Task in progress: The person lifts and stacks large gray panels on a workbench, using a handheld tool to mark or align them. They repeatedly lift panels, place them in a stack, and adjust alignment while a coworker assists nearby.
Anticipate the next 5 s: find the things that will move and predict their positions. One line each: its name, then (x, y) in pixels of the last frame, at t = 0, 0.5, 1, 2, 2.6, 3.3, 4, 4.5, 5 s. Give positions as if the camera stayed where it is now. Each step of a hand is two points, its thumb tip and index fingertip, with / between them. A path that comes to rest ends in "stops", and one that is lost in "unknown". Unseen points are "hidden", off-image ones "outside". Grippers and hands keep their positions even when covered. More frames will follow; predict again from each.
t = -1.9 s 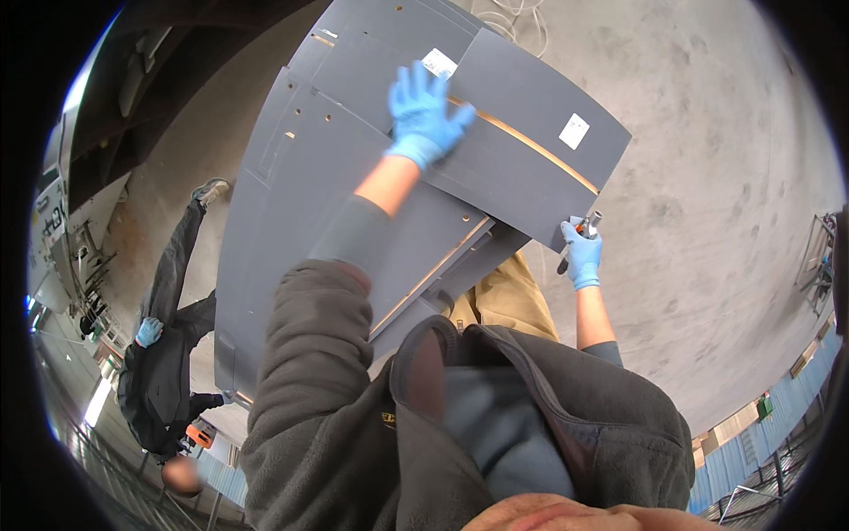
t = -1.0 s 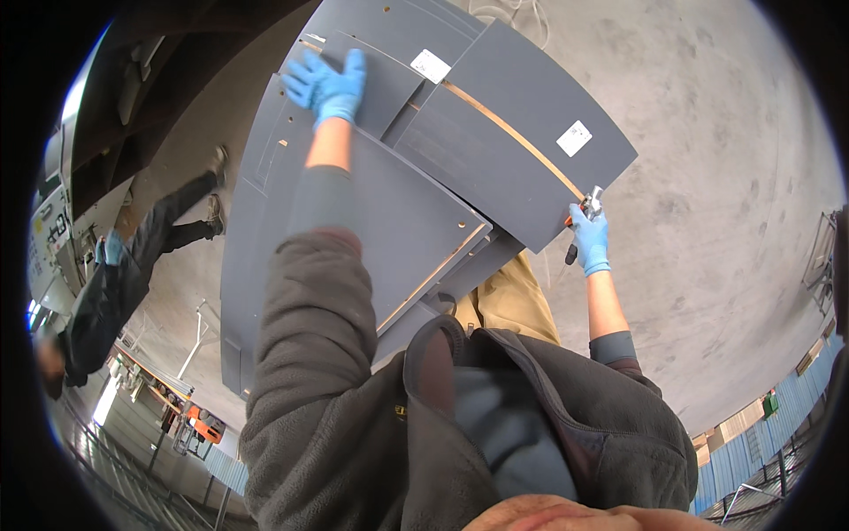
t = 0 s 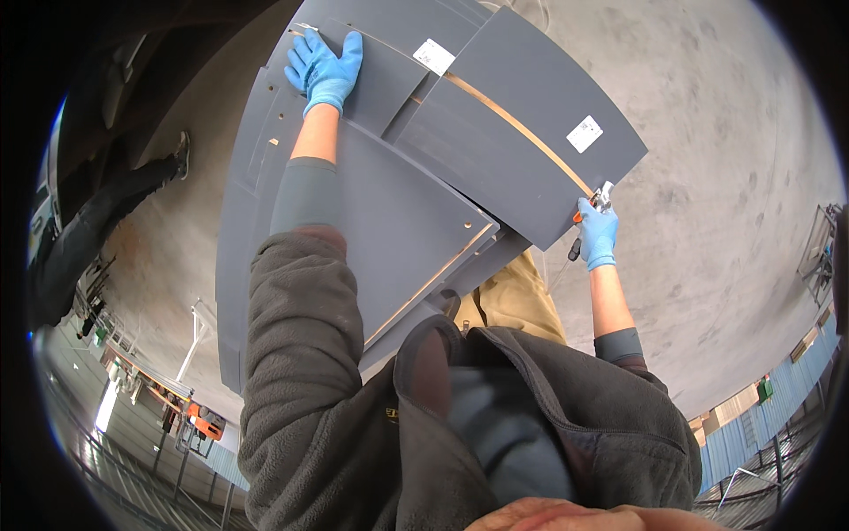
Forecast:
air blow gun with orange trigger: (594, 208) (591, 226) (578, 191) (474, 145) (515, 215) (478, 155) (404, 202) (499, 112) (507, 110)
wide short gray panel with groove: (523, 130) (532, 135) (502, 116) (513, 89) stops
small gray panel: (371, 74) (370, 74) (361, 62) (328, 69) stops
short narrow gray panel with drilled holes: hidden hidden hidden (344, 222) (344, 222) (344, 222) (332, 211) (424, 119) (418, 127)
left hand: (359, 38)/(309, 28) (364, 27)/(314, 19) (347, 24)/(303, 15) (393, 108)/(353, 54) (396, 105)/(356, 51) (390, 130)/(354, 97) (371, 209)/(339, 222) (478, 142)/(427, 135) (501, 204)/(476, 168)
right hand: (581, 200)/(584, 202) (584, 209)/(589, 210) (561, 189)/(566, 192) (485, 161)/(492, 173) (510, 197)/(525, 199) (461, 162)/(471, 164) (403, 215)/(407, 191) (495, 127)/(504, 119) (491, 136)/(503, 135)

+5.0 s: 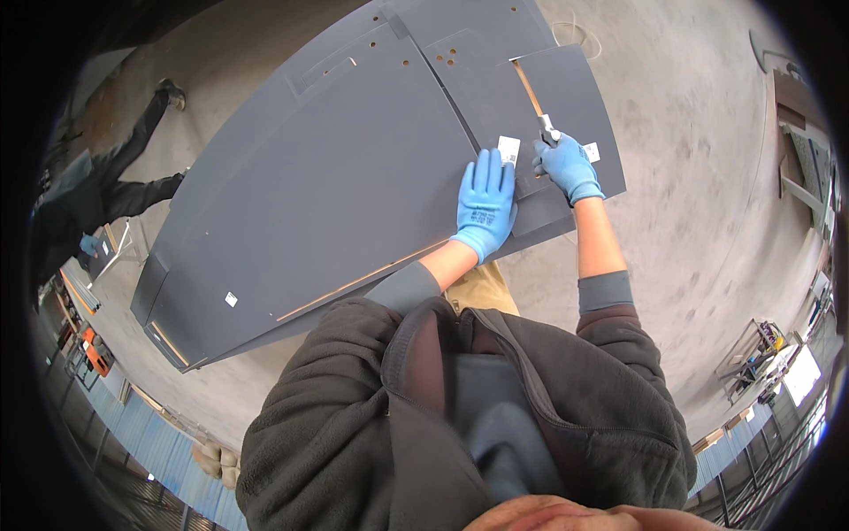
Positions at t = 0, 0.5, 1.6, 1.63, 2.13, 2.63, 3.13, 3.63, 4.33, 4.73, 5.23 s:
air blow gun with orange trigger: (548, 135) (501, 111) (553, 142) (553, 146) (571, 157) (541, 170) (526, 191) (526, 195) (537, 179) (545, 154) (585, 154)
small gray panel: (444, 33) (444, 33) (444, 33) (444, 33) (444, 33) (444, 33) (450, 14) (488, 13) (483, 17) stops
short narrow gray panel with drilled holes: (484, 113) (488, 117) (488, 108) (489, 109) (497, 108) (504, 118) (498, 116) (503, 129) (523, 115) (541, 94) (536, 95)
left hand: (512, 203)/(508, 165) (506, 213)/(517, 182) (507, 168)/(487, 117) (507, 162)/(486, 110) (524, 172)/(511, 120) (470, 96)/(460, 68) (469, 22)/(397, 5) (495, 37)/outside (483, 39)/(498, 11) (498, 25)/(499, 7) (498, 39)/(496, 8)
right hand: (529, 147)/(533, 153) (505, 130)/(516, 138) (540, 160)/(548, 163) (539, 164)/(548, 162) (561, 167)/(569, 162) (538, 182)/(560, 159) (524, 202)/(553, 165) (529, 210)/(551, 173) (540, 196)/(566, 161) (546, 169)/(575, 133) (577, 159)/(584, 160)

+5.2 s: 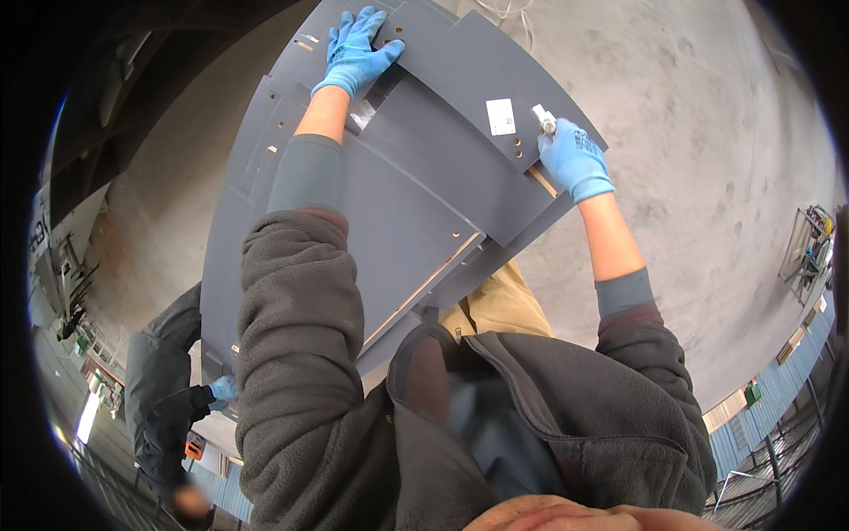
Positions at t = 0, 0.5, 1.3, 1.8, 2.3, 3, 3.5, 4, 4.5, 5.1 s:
air blow gun with orange trigger: (547, 126) (463, 172) (535, 154) (581, 227) (486, 286) (348, 369) (317, 396) (288, 385) (277, 396) (268, 423)
short narrow gray panel with drilled holes: (464, 86) (400, 136) (406, 141) (413, 145) (413, 145) (413, 145) (413, 145) (413, 145) hidden hidden
left hand: (398, 47)/(380, 16) (336, 110)/(318, 79) (446, 183)/(403, 132) (455, 172)/(414, 128) (377, 217)/(330, 204) (292, 371)/(276, 380) (307, 375)/(288, 376) (281, 392)/(258, 393) unknown
right hand: (539, 137)/(550, 133) (483, 181)/(488, 165) (537, 161)/(547, 161) (563, 237)/(584, 237) (478, 301)/(486, 296) (347, 379)/(358, 370) (318, 406)/(329, 395) (290, 390)/(297, 385) (282, 403)/(286, 395) (266, 427)/(271, 420)

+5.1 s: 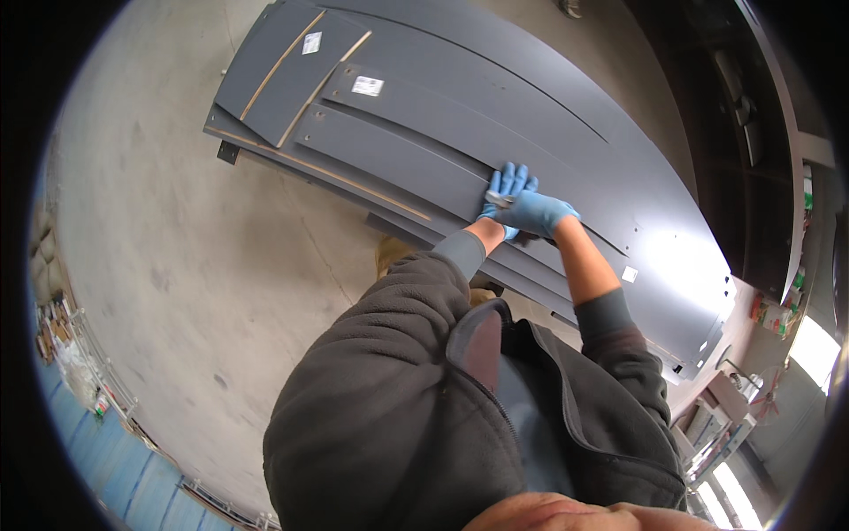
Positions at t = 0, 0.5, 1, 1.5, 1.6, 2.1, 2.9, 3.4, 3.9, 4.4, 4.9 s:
air blow gun with orange trigger: (504, 206) (416, 110) (368, 145) (363, 179) (374, 127) (388, 147) (420, 107) (493, 116) (466, 114) (372, 19) (379, 35)
small gray panel with groove and label: (305, 76) (298, 64) (296, 64) stops
left hand: (533, 230)/(529, 184) (336, 87)/(295, 63) unknown
right hand: (498, 202)/(512, 215) (403, 121)/(413, 133) (355, 136)/(367, 146) (362, 164)/(372, 172) (370, 135)/(385, 142) (384, 155)/(396, 166) (413, 103)/(419, 116) (481, 117)/(488, 114) (455, 116)/(463, 132) (366, 22)/(374, 33) (364, 41)/(378, 55)

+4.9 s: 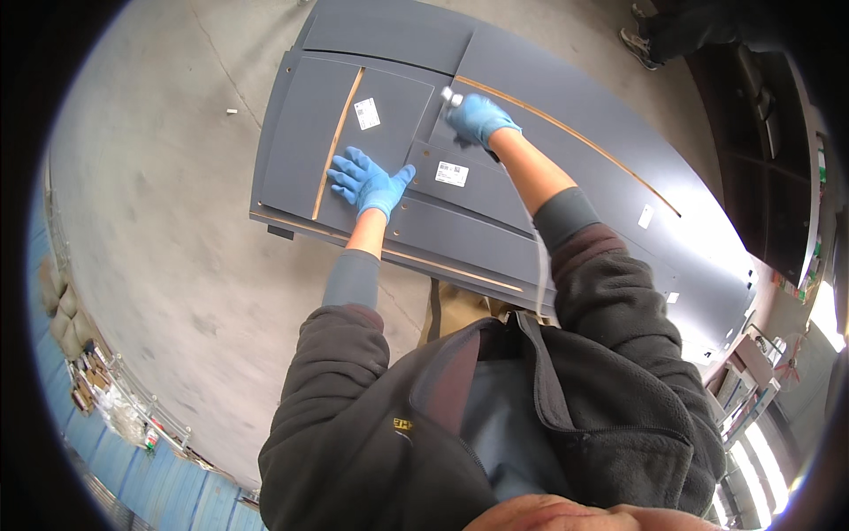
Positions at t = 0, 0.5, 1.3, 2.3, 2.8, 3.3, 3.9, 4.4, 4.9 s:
air blow gun with orange trigger: (454, 105) (620, 225) (636, 228) (651, 316) (634, 323) (633, 337) (634, 342) (651, 347) (710, 322)
long gray panel with raw drilled edge: hidden hidden (701, 303) (701, 303) (701, 303) (701, 303) (688, 284) (695, 294) (713, 295)
left hand: (411, 173)/(346, 149) (397, 155)/(336, 150) (541, 219)/(549, 165) (589, 274)/(602, 220) unknown
right hand: (440, 117)/(454, 129) (604, 220)/(603, 226) (631, 229)/(625, 228) (647, 313)/(638, 317) (631, 325)/(622, 331) (629, 336)/(624, 335) (637, 336)/(632, 333) (651, 339)/(648, 342) (706, 320)/(703, 321)

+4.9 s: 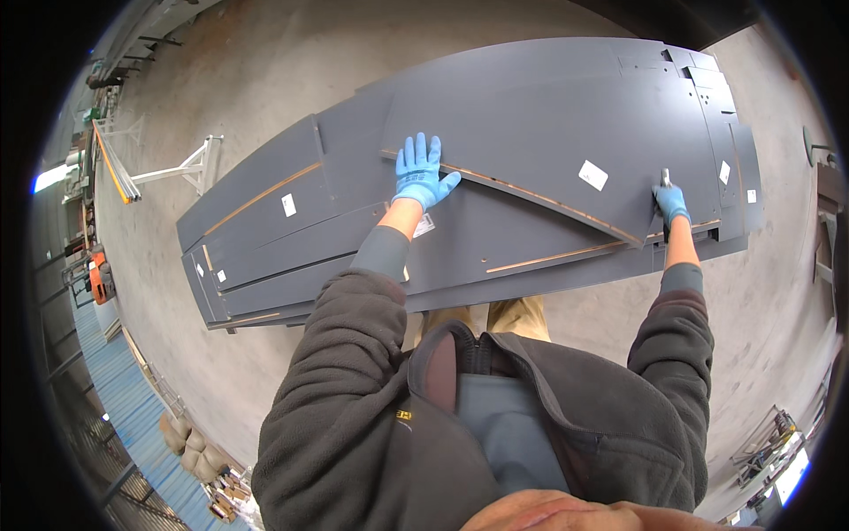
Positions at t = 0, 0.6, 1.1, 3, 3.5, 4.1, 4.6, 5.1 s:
air blow gun with orange trigger: (665, 185) (618, 100) (580, 83) (274, 125) (234, 144) (319, 142) (367, 155) (390, 212)
long gray panel with inset groove: (263, 206) (263, 206) (263, 206) (263, 201) (237, 196) (280, 206) (288, 208) (269, 211)
long gray panel with raw drilled edge: (537, 153) (495, 129) (464, 124) (413, 124) stops
left hand: (456, 177)/(433, 138) (438, 184)/(399, 160) (415, 192)/(374, 176) (243, 238)/(256, 225) (219, 247)/(229, 225) (283, 234)/(286, 241) (314, 225)/(283, 207) (340, 201)/(341, 164)
right hand: (652, 187)/(653, 192) (617, 106)/(619, 111) (579, 91)/(583, 92) (251, 128)/(265, 129) (206, 141)/(210, 142) (311, 154)/(315, 156) (352, 174)/(364, 176) (387, 219)/(401, 229)

